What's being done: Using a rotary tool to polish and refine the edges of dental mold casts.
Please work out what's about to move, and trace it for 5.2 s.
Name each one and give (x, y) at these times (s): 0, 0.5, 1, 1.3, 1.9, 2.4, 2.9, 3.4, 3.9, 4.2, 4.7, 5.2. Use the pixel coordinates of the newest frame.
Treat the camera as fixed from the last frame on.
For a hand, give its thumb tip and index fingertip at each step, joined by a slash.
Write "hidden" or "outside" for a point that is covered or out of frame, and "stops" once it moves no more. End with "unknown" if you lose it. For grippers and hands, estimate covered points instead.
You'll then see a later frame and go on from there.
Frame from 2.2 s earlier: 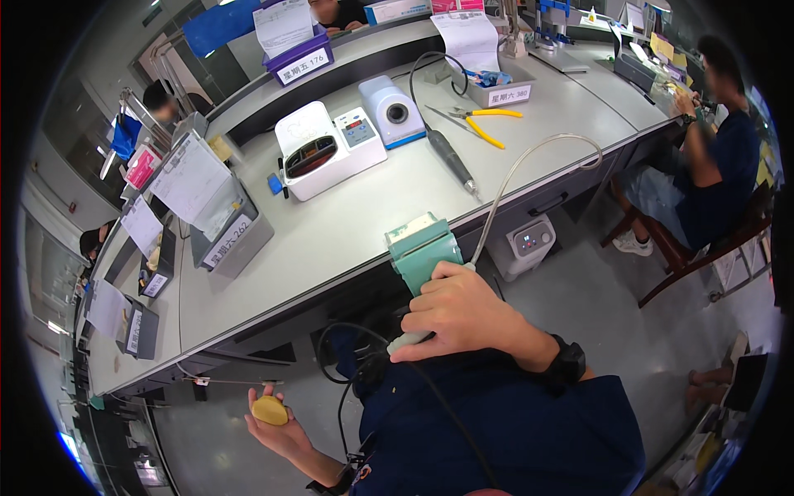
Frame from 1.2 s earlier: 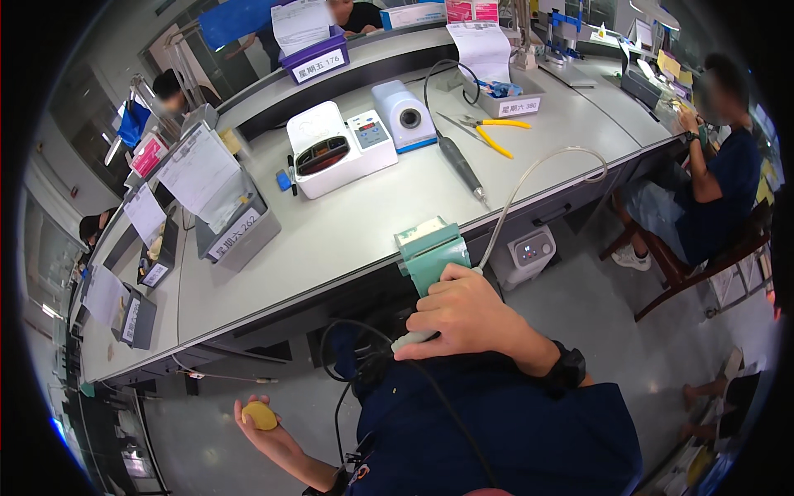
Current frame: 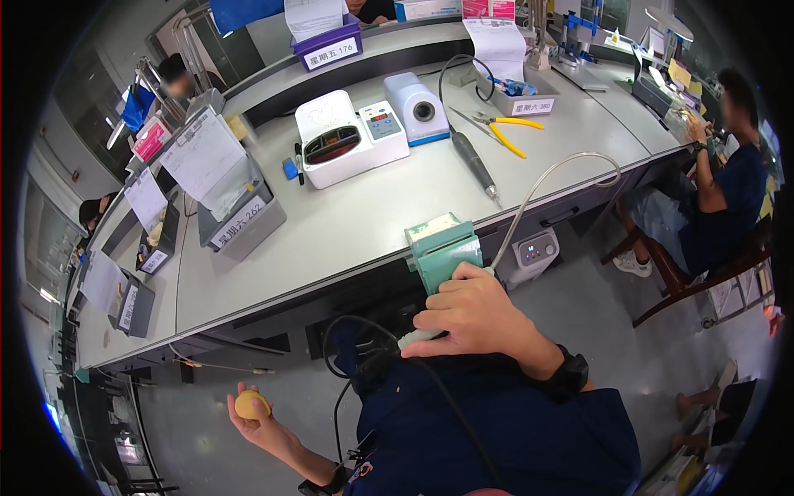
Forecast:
left hand: (245, 401)/(229, 393) (248, 397)/(233, 385) (243, 399)/(235, 383) (259, 394)/(237, 385) (244, 407)/(252, 390) (238, 405)/(243, 385) (245, 404)/(253, 397) (240, 405)/(250, 382) (238, 405)/(246, 388) (245, 402)/(243, 389) (246, 415)/(250, 399) (244, 406)/(249, 382)

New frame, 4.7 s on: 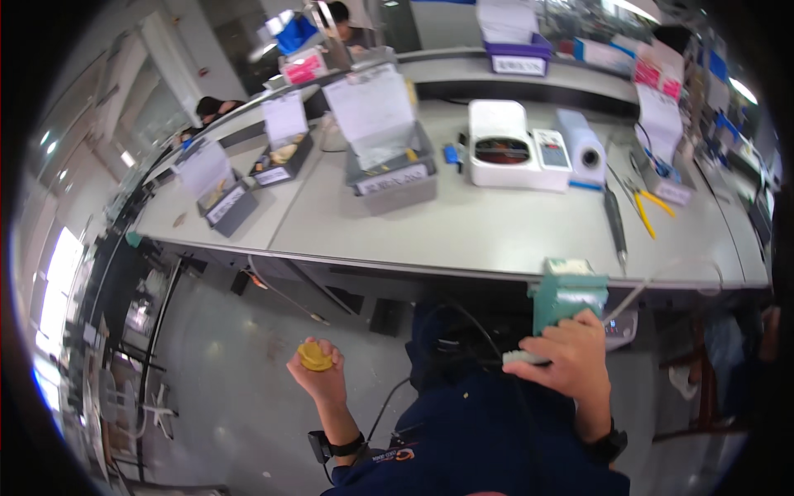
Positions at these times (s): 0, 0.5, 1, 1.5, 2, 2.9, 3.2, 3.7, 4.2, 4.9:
yellow dental mold cast: (315, 357) (324, 343) (332, 344) (330, 340) (326, 341) (329, 339) (338, 343) (344, 350) (356, 348) (337, 353)
left hand: (300, 353)/(312, 341) (302, 343)/(318, 325) (323, 339)/(320, 327) (324, 338)/(317, 326) (319, 338)/(313, 324) (327, 339)/(327, 329) (338, 341)/(333, 334) (346, 348)/(338, 335) (360, 341)/(355, 328) (323, 345)/(334, 339)

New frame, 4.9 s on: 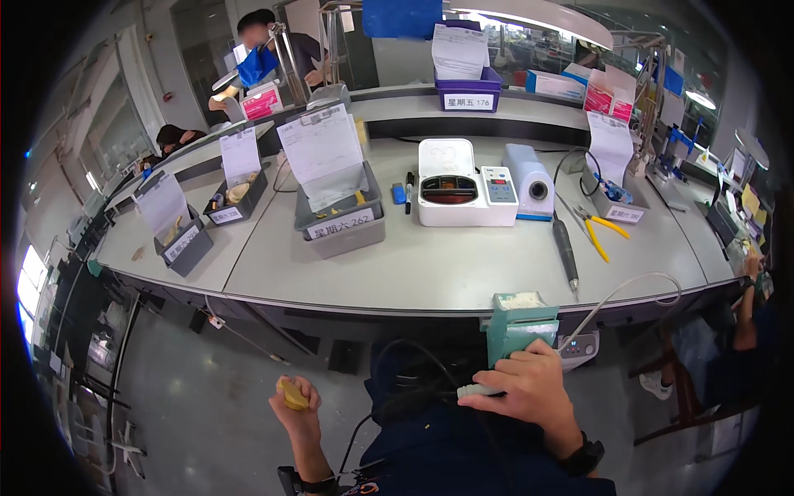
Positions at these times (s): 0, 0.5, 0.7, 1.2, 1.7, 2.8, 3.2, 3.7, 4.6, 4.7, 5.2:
yellow dental mold cast: (294, 394) (295, 385) (294, 387) (292, 353) (415, 236) (492, 241) (505, 255) (504, 257) (510, 265) (510, 265) (506, 256)
light gray air blow gun with clear hose: (489, 388) (487, 385) (486, 387) (620, 278) (626, 261) (621, 251) stops
dark gray rotary tool handpiece: (566, 252) (566, 252) (566, 252) (566, 252) (566, 252) (581, 274) (582, 281) stops
left hand: (280, 386)/(290, 380) (270, 378)/(290, 361) (271, 383)/(292, 363) (266, 342)/(295, 329) (433, 250)/(426, 223) (484, 221)/(493, 228) (496, 226)/(507, 242) (503, 230)/(507, 246) (507, 237)/(511, 254) (507, 238)/(511, 253) (506, 236)/(502, 240)
right hand: (465, 400)/(491, 385) (463, 395)/(492, 383) (463, 398)/(489, 384) (603, 285)/(615, 273) (618, 264)/(625, 258) (550, 271)/(547, 247) (538, 276)/(542, 268) (529, 278)/(540, 278) (534, 271)/(544, 273) stops

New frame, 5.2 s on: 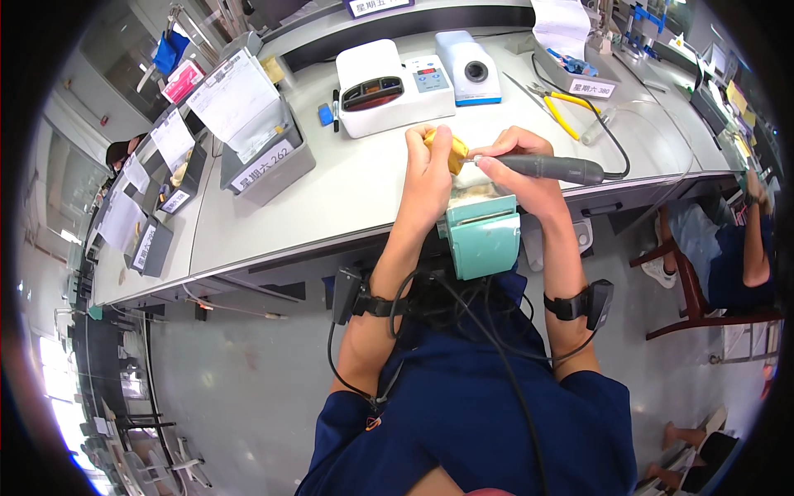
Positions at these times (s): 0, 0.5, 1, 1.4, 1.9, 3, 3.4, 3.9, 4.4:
left hand: (442, 128)/(442, 134) (442, 134)/(442, 139) (442, 129)/(444, 137) (412, 126)/(437, 132) (436, 125)/(445, 132) (444, 126)/(449, 135) (453, 130)/(454, 137) (460, 131)/(458, 136) (445, 126)/(448, 116)
right hand: (482, 163)/(492, 162) (486, 164)/(494, 163) (487, 158)/(496, 158) (509, 148)/(512, 149) (486, 164)/(495, 164) (489, 164)/(502, 167) (493, 157)/(501, 158) (499, 155)/(508, 158) (506, 138)/(508, 135)

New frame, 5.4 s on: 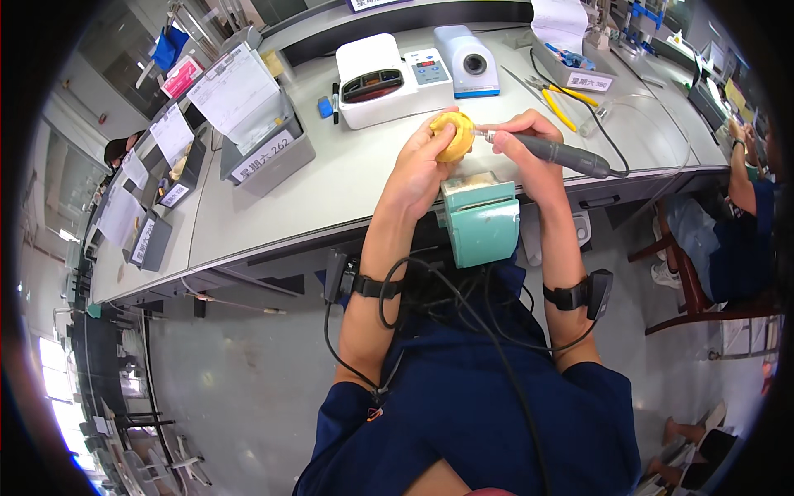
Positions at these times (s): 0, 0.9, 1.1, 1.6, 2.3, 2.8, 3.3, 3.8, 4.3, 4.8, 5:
left hand: (450, 124)/(461, 115) (444, 118)/(451, 105) (445, 117)/(452, 110) (452, 120)/(448, 110) (455, 119)/(448, 111) (454, 118)/(447, 114) (452, 113)/(447, 115) (448, 114)/(448, 116) (443, 113)/(442, 110) (451, 117)/(451, 114) (452, 118)/(453, 113)

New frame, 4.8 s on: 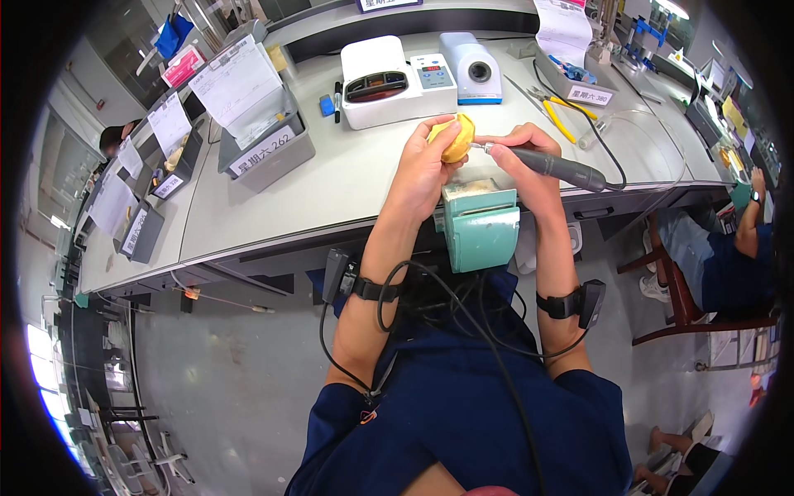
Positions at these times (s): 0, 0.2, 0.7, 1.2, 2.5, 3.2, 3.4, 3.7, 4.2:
left hand: (455, 122)/(454, 119) (456, 124)/(456, 119) (455, 125)/(455, 119) (456, 126)/(447, 121) (457, 127)/(452, 109) (458, 131)/(455, 111) (458, 130)/(456, 111) (457, 129)/(448, 114) (431, 114)/(440, 113)

